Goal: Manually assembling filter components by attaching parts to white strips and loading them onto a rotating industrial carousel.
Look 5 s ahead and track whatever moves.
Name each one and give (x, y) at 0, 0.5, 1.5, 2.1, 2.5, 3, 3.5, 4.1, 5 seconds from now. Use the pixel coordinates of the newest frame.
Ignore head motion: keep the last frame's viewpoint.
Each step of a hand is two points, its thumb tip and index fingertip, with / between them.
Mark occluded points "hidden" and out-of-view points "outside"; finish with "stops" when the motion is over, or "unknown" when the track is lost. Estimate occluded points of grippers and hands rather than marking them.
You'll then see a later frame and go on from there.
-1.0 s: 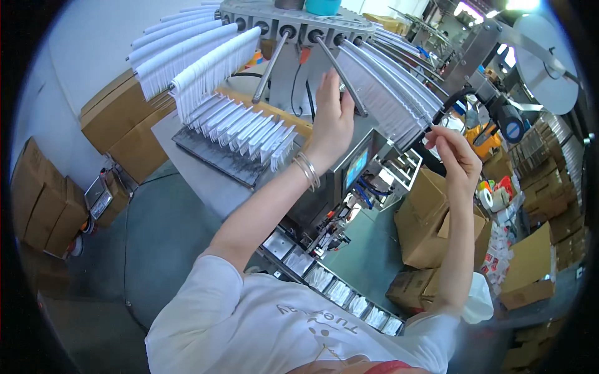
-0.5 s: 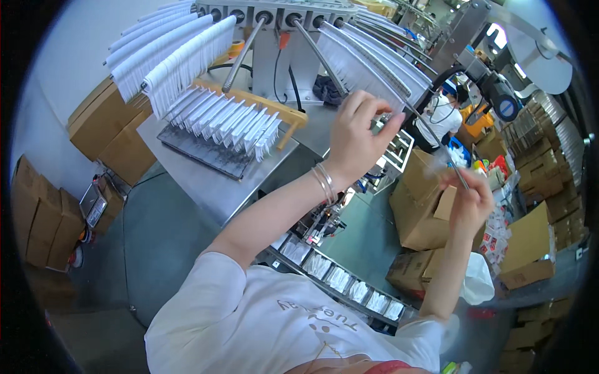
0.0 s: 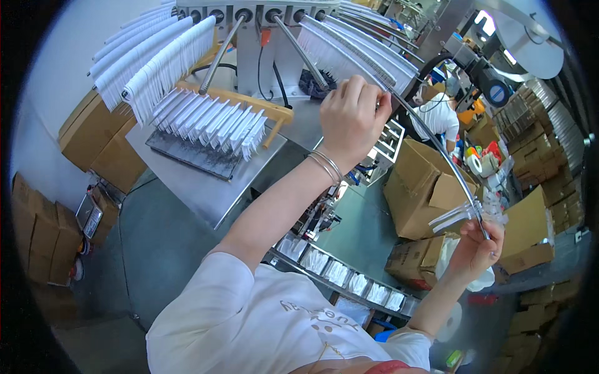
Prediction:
long metal rod: (444, 156) (443, 155) (435, 196) (294, 250) (193, 254) (131, 194) (134, 144) (142, 155) (154, 162)
bunch of white strips: hidden hidden hidden hidden hidden hidden (192, 116) (142, 201) (193, 209)
left hand: (386, 101)/(378, 101) (386, 104)/(379, 105) (394, 203)/(389, 177) (342, 225)/(352, 217) (218, 256)/(217, 227) (148, 152)/(158, 149) (187, 102)/(197, 103) (173, 107)/(186, 108) (169, 132)/(178, 132)
right hand: (492, 250)/(485, 223) (495, 254)/(487, 226) (476, 266)/(472, 255) (260, 295)/(301, 287) (156, 301)/(169, 302) (101, 269)/(117, 255) (85, 193)/(99, 197) (82, 212)/(100, 216) (109, 222)/(122, 224)

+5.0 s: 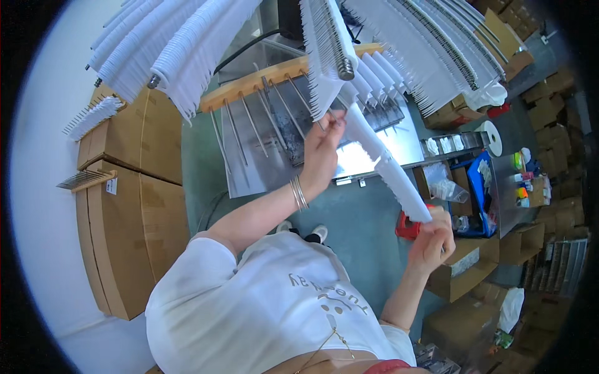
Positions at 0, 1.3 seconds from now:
long metal rod: (382, 154) (417, 197)
bunch of white strips: (387, 170) (395, 199)
left hand: (338, 120)/(345, 114) (364, 139)/(366, 138)
right hand: (442, 231)/(423, 228) (457, 268)/(437, 264)

